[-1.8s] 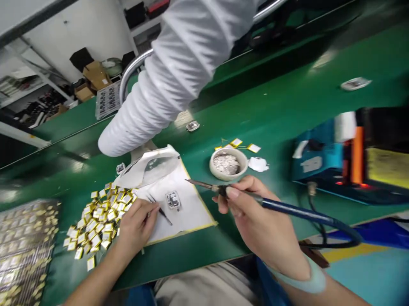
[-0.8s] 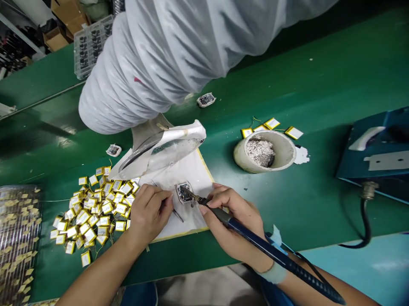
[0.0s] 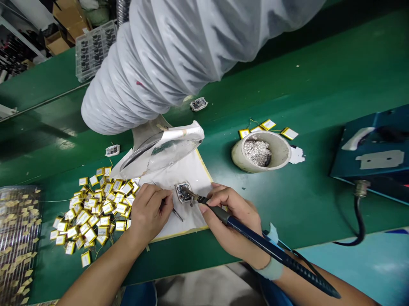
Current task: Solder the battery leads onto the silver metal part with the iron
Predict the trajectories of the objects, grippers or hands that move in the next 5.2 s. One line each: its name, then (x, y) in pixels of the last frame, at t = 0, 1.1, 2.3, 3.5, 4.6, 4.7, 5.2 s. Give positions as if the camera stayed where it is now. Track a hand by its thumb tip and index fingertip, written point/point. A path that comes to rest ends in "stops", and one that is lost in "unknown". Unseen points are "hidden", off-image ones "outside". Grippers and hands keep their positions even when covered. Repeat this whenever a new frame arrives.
soldering iron: (231, 221) (234, 223) (240, 226) (216, 215) (233, 210) (234, 212) (236, 224)
metal tweezers: (173, 210) (173, 210) (173, 210) (173, 210) (151, 200) (151, 200) (143, 191)
small yellow-edged battery: hidden hidden hidden (182, 213) (171, 201) stops
left hand: (168, 192)/(173, 195) (169, 195)/(172, 200) (174, 215)/(177, 221) (177, 212)/(182, 206) (169, 195)/(164, 196) (165, 195)/(161, 194) (160, 187)/(158, 175)
right hand: (201, 202)/(210, 208) (203, 203)/(212, 209) (210, 205)/(220, 213) (196, 212)/(199, 208) (208, 197)/(214, 191) (207, 200)/(215, 197) (210, 205)/(219, 213)

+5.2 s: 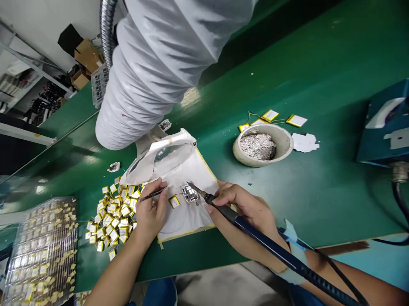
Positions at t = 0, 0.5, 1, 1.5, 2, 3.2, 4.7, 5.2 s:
soldering iron: (235, 219) (234, 221) (235, 219) (234, 222) (234, 220) (229, 220) (227, 220) (232, 219)
metal tweezers: (152, 195) (160, 201) (155, 195) (162, 200) (159, 198) (165, 199) stops
left hand: (167, 190)/(164, 179) (177, 197)/(176, 195) (173, 189)/(171, 187) (180, 193)/(181, 192) (175, 192)/(175, 190) (181, 193)/(182, 192) (180, 192)/(181, 193) (178, 195)/(177, 194)
right hand: (211, 203)/(218, 209) (209, 205)/(217, 210) (210, 202)/(215, 205) (209, 205)/(215, 211) (209, 204)/(215, 209) (206, 205)/(209, 210) (204, 203)/(208, 209) (208, 203)/(213, 208)

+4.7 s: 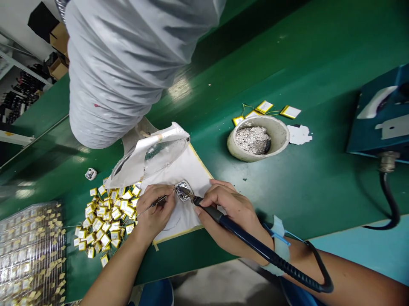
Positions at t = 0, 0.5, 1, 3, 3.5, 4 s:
soldering iron: (222, 219) (228, 219) (227, 219) hidden (235, 215) (364, 227)
metal tweezers: (157, 201) (155, 201) (154, 199) (57, 180) (134, 210) (167, 236)
silver metal part: (91, 174) (91, 174) (91, 174) (91, 174) (129, 211) (184, 195)
left hand: (173, 191)/(174, 192) (171, 195)/(170, 194) (173, 190)/(172, 189) (82, 169)/(70, 182) (139, 204)/(137, 191) (165, 231)/(169, 225)

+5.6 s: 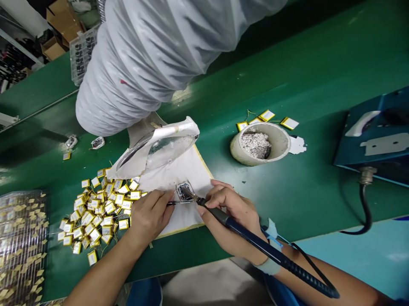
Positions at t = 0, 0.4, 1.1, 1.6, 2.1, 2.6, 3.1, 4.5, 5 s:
soldering iron: (228, 222) (229, 223) (233, 224) (239, 227) (236, 219) (234, 220) (232, 222) stops
metal tweezers: (174, 202) (175, 203) (138, 196) (138, 195) (143, 200) (154, 192) (153, 193) stops
small yellow-edged battery: hidden hidden (142, 200) (149, 195) (169, 197) hidden hidden hidden hidden
left hand: (168, 198)/(174, 192) (168, 198)/(174, 191) (131, 199)/(139, 191) (152, 195)/(147, 196) (157, 196)/(166, 184) (171, 189)/(172, 185) (173, 189)/(174, 186) stops
right hand: (201, 204)/(210, 210) (200, 204)/(210, 210) (206, 205)/(220, 216) (208, 203)/(220, 212) (206, 200)/(217, 206) (206, 200)/(218, 207) (205, 202)/(216, 209) stops

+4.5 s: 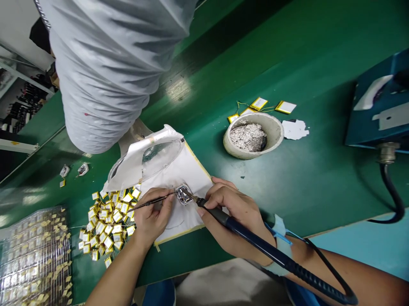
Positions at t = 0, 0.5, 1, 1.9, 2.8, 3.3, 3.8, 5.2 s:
metal tweezers: (151, 201) (152, 202) (153, 202) (152, 202) (158, 206) (148, 203) (154, 204) (153, 201)

